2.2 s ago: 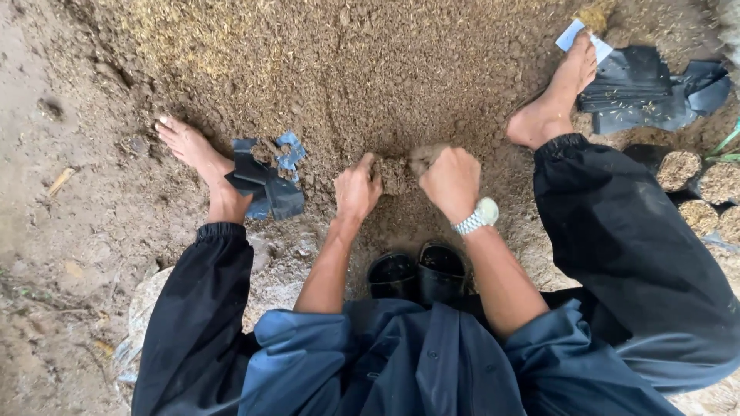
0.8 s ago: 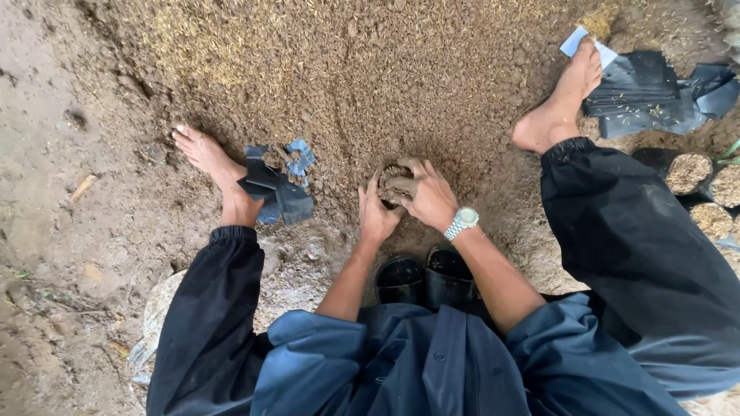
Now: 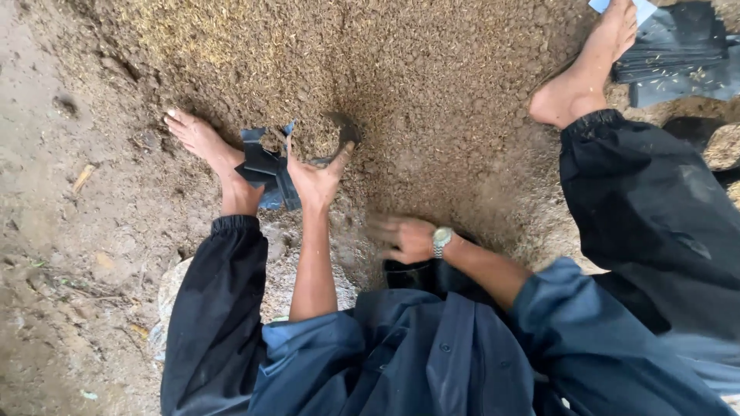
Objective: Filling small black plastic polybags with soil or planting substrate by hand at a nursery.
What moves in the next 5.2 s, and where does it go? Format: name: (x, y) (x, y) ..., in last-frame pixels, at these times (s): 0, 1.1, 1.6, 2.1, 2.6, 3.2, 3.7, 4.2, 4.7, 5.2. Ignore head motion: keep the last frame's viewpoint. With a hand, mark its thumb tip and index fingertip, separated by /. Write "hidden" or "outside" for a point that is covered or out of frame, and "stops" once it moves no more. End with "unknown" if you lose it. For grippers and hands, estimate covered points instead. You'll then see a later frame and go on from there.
black polybag filled with soil: (323, 139) (412, 170) (416, 181) (417, 178) (421, 175) (421, 176) (417, 180) (417, 180) (417, 180) (424, 185)
left hand: (356, 147)/(309, 126) (417, 203)/(384, 148) (425, 207)/(389, 164) (429, 198)/(400, 156) (432, 182)/(401, 164) (417, 171)/(406, 188) (316, 88)/(303, 83) (394, 49)/(367, 33) (379, 161)/(361, 144) (451, 207)/(404, 154)
right hand: (375, 247)/(368, 225) (466, 142)/(411, 118) (471, 145)/(419, 130) (464, 149)/(413, 139) (437, 152)/(442, 157) (435, 172)/(443, 168) (528, 16)/(491, 12) (439, 11)/(417, 25) (462, 80)/(443, 85) (484, 142)/(464, 138)

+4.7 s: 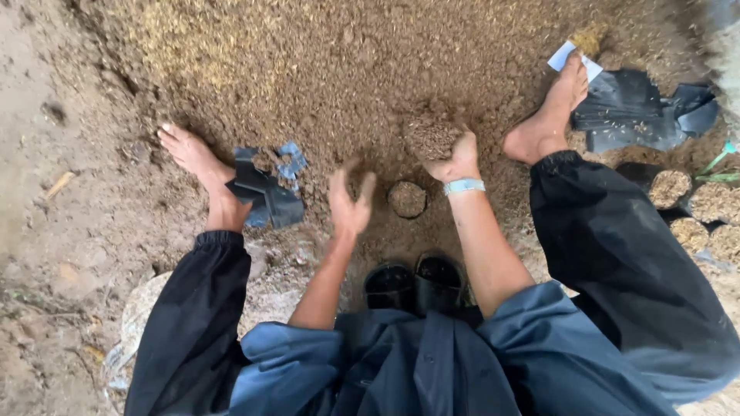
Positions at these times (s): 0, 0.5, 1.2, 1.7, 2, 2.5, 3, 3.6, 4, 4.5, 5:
black polybag filled with soil: (407, 200) (415, 203) (416, 199) (423, 193) (415, 195) (412, 198) (412, 197) (414, 199) (403, 186) (410, 196) (415, 201)
left hand: (374, 178)/(358, 162) (440, 225)/(397, 173) (437, 222)/(403, 174) (443, 205)/(437, 172) (411, 177)/(400, 151) (407, 185)/(397, 165) (405, 200)/(389, 220) (421, 201)/(393, 194) (417, 185)/(417, 175) (438, 233)/(391, 175) (443, 218)/(428, 178)
right hand: (453, 108)/(435, 112) (472, 165)/(453, 161) (424, 197)/(429, 193) (444, 186)/(441, 179) (431, 192)/(433, 184) (440, 182)/(441, 177) (422, 198)/(437, 211) (447, 179)/(443, 182) (388, 144)/(383, 115) (417, 180)/(416, 168) (447, 160)/(442, 151)

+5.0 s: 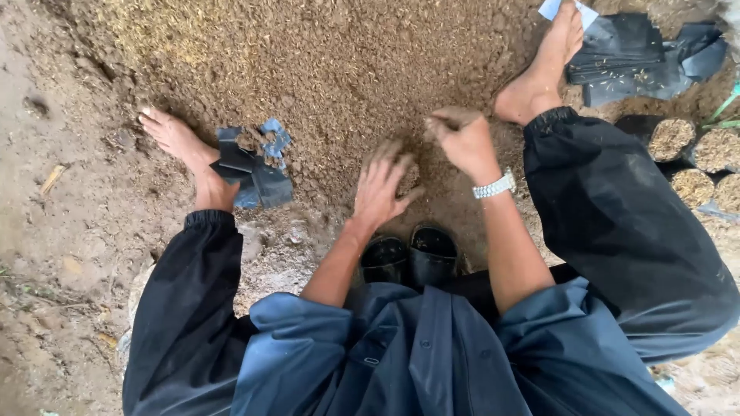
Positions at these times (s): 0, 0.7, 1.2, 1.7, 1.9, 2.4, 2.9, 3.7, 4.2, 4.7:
black polybag filled with soil: (399, 174) (406, 168) (400, 167) (400, 168) (401, 168) (402, 168) (402, 168) (521, 72) outside outside
left hand: (430, 191)/(411, 150) (440, 185)/(439, 158) (423, 190)/(376, 130) (428, 189)/(384, 134) (428, 188)/(387, 136) (434, 168)/(399, 120) (406, 121)/(389, 89) (444, 90)/(433, 92) (475, 98)/(475, 91) (472, 102)/(474, 93)
right hand: (428, 129)/(424, 120) (441, 122)/(445, 114) (416, 153)/(412, 145) (405, 155)/(405, 151) (406, 151)/(405, 150) (444, 117)/(439, 110) (423, 128)/(425, 117) (527, 80)/outside (719, 77)/outside (719, 75)/outside

